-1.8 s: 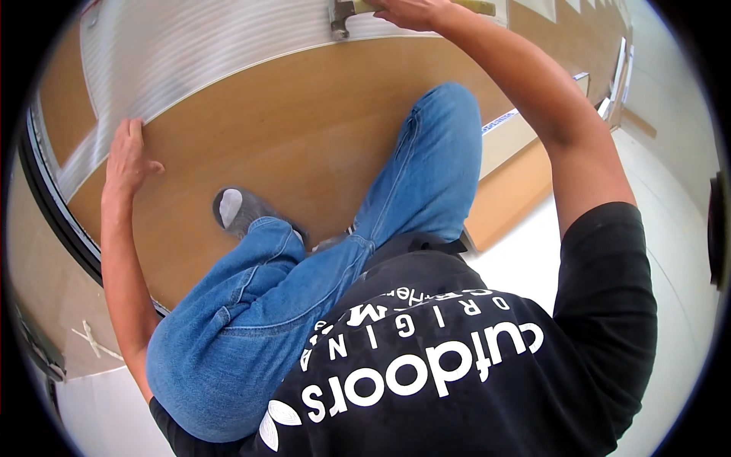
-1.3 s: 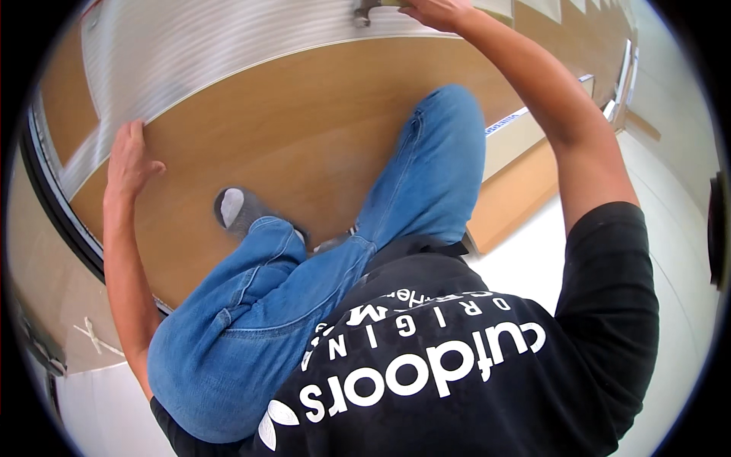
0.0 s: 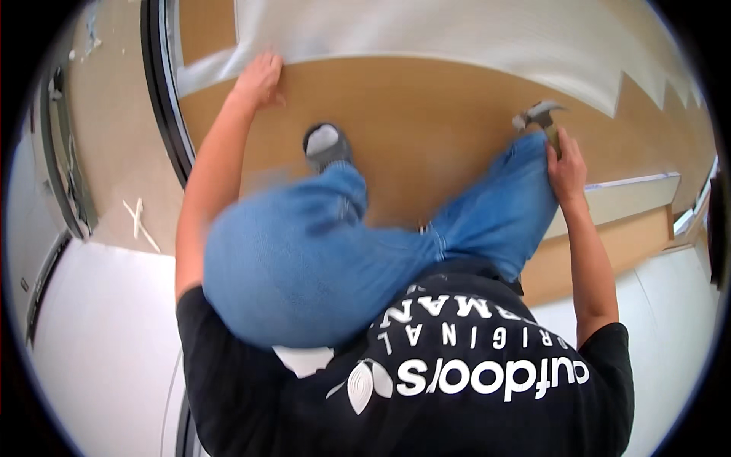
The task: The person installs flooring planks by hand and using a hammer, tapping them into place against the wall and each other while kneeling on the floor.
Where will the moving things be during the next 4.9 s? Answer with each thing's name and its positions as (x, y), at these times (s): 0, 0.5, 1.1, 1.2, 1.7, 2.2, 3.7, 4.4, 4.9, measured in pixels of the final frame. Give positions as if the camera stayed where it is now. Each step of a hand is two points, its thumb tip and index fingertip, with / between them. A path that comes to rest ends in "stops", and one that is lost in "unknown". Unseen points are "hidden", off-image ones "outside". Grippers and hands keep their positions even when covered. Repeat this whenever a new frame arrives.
claw hammer with yellow-green handle: (549, 130) (557, 130) (442, 9) outside (222, 36) (217, 44) (499, 48) (538, 55) (541, 48)
left hand: (278, 101)/(280, 61) (287, 94)/(286, 58) (298, 92)/(297, 56) (308, 88)/(301, 54) (312, 55)/(304, 57) (315, 57)/(306, 59) (288, 92)/(288, 56) (281, 98)/(280, 59) (278, 94)/(279, 59)
right hand: (550, 142)/(557, 125) (554, 139)/(561, 121) (446, 27)/outside (374, 3)/outside (237, 37)/(228, 23) (232, 44)/(222, 30) (517, 66)/(517, 46) (556, 67)/(551, 53) (556, 63)/(556, 53)

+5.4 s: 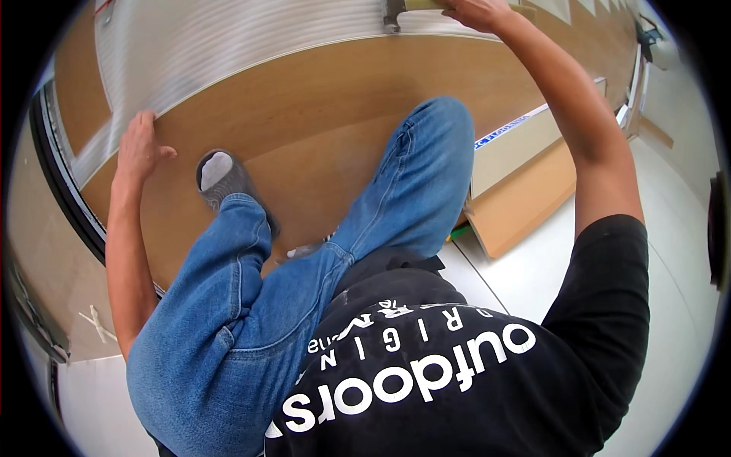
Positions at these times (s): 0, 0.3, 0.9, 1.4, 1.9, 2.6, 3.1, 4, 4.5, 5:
claw hammer with yellow-green handle: (418, 5) (422, 5) (429, 7) (226, 27) (198, 52) (193, 54) (118, 84) (89, 127) (140, 53) outside
left hand: (164, 152)/(154, 117) (164, 152)/(153, 118) (167, 150)/(155, 118) (179, 143)/(163, 115) (176, 146)/(166, 116) (177, 142)/(166, 112) (185, 143)/(175, 112) (180, 107)/(176, 103) (186, 121)/(179, 105) (160, 145)/(133, 136)
right hand: (446, 14)/(444, 4) (449, 14)/(446, 3) (457, 18)/(452, 6) (264, 23)/(266, 12) (226, 42)/(226, 30) (234, 42)/(226, 30) (152, 66)/(143, 54) (112, 107)/(105, 98) (167, 50)/(164, 27) (273, 10)/outside

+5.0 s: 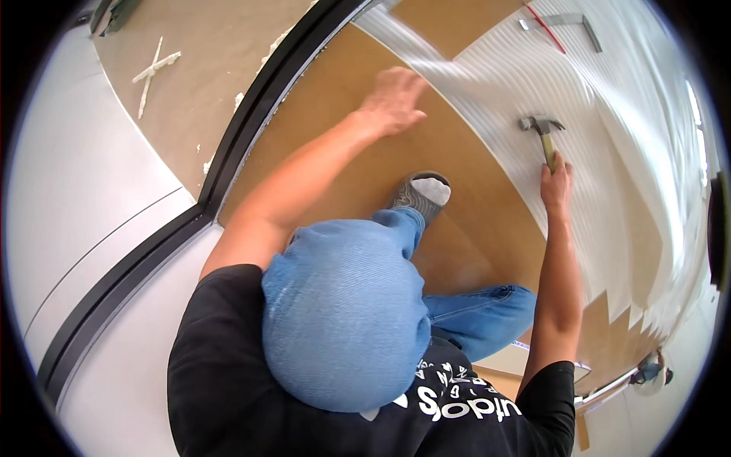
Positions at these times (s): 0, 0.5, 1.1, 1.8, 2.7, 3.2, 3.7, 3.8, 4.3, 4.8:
claw hammer with yellow-green handle: (548, 145) (549, 161) (549, 161) (546, 150) (432, 23) (407, 21) (405, 20) (403, 23) (403, 24) (408, 19)
left hand: (421, 114)/(422, 81) (364, 114)/(350, 76) (357, 156)/(345, 117) (359, 162)/(355, 136) (426, 75)/(409, 63) (421, 60)/(408, 66) stops
right hand: (542, 165)/(554, 152) (465, 149)/(478, 130) (461, 148)/(476, 128) (544, 165)/(564, 158) (449, 44)/(457, 28) (428, 40)/(432, 23) (422, 39)/(426, 21) stops

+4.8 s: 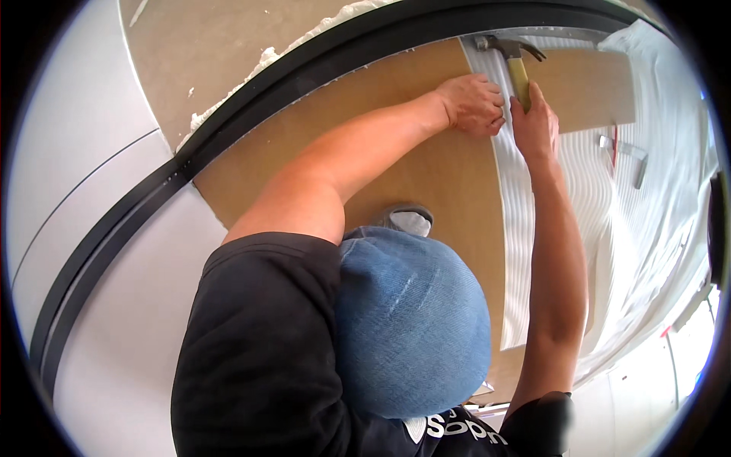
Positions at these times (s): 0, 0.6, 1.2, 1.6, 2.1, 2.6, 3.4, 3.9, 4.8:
claw hammer with yellow-green handle: (519, 78) (512, 76) (544, 215) (552, 240) (552, 240) (552, 240) (552, 240) (552, 240) (547, 231)
left hand: (497, 120)/(482, 116) (495, 120)/(483, 115) (479, 146)/(496, 115) (465, 141)/(485, 98) (441, 160)/(474, 140) (326, 172)/(342, 142) (499, 328)/(479, 333) (528, 92)/(510, 43) (529, 33)/(496, 28)
right hand: (512, 99)/(525, 84) (509, 98)/(524, 81) (536, 227)/(551, 215) (479, 234)/(502, 224) (476, 217)/(497, 207) (519, 323)/(525, 333) (477, 312)/(489, 315) (486, 349)/(494, 348) (535, 237)/(542, 238)

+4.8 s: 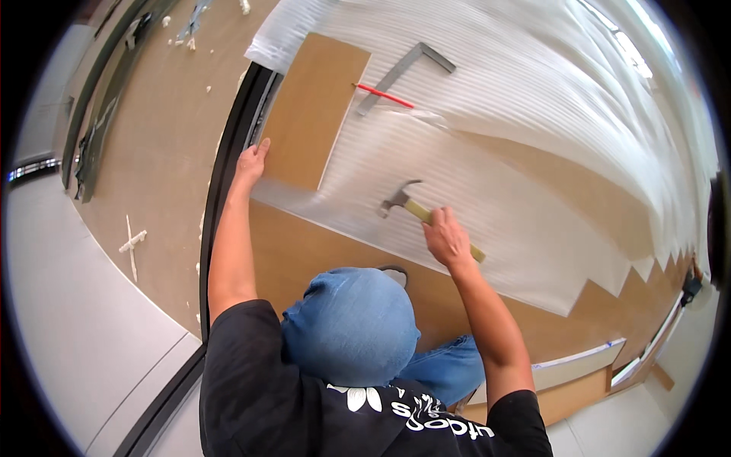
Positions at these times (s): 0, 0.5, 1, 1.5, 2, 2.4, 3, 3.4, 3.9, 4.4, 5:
claw hammer with yellow-green handle: (420, 213) (459, 194) (445, 192) (451, 197) (446, 192) (454, 176) (447, 129) (446, 123) stops
short wood-look plank offcut: (313, 111) (349, 66) (379, 33) (396, 29) stops
long wood-look flooring plank: (568, 370) (568, 370) (568, 370) (568, 370) (568, 370) (568, 370) (568, 370) (568, 370) (526, 393) (539, 386) (554, 404)
left hand: (268, 140)/(266, 154) (286, 105)/(302, 106) (337, 19)/(330, 27) (328, 108)/(311, 89) (320, 107)/(307, 87) (322, 103)/(308, 87) (305, 95)/(294, 80) (306, 85)/(301, 67) (346, 110)/(354, 75) (540, 199)/(567, 163) (555, 397)/(578, 373)
right hand: (425, 225)/(435, 218) (465, 207)/(471, 194) (448, 204)/(453, 186) (456, 207)/(461, 190) (450, 203)/(456, 188) (459, 185)/(466, 175) (464, 160)/(462, 144) (521, 393)/(522, 395) (477, 390)/(469, 398) (485, 374)/(481, 387) (501, 400)/(497, 391)

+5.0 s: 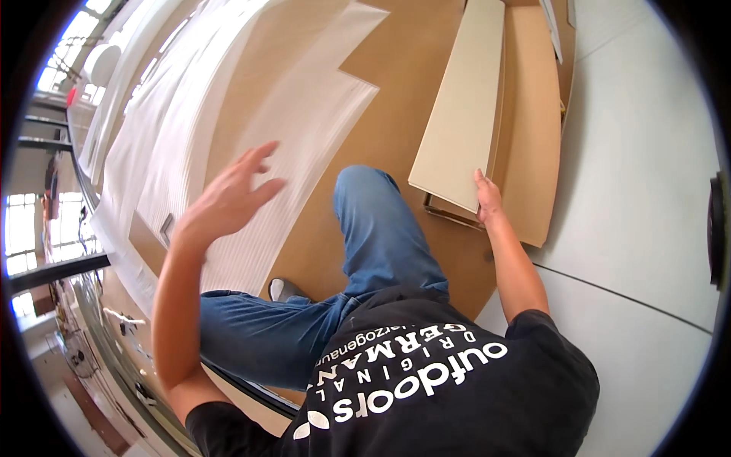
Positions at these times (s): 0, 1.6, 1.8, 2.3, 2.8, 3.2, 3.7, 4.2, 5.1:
long wood-look flooring plank: (466, 97) (247, 102) (264, 158) (295, 197) (299, 187) (302, 184) (301, 186) (302, 183) (279, 206)
left hand: (276, 182)/(269, 147) (145, 165)/(163, 156) (193, 209)/(204, 226) (217, 287)/(219, 301) (215, 276)/(219, 289) (211, 275)/(216, 289) (208, 277)/(213, 291) (207, 275)/(215, 292) (225, 268)/(230, 279)

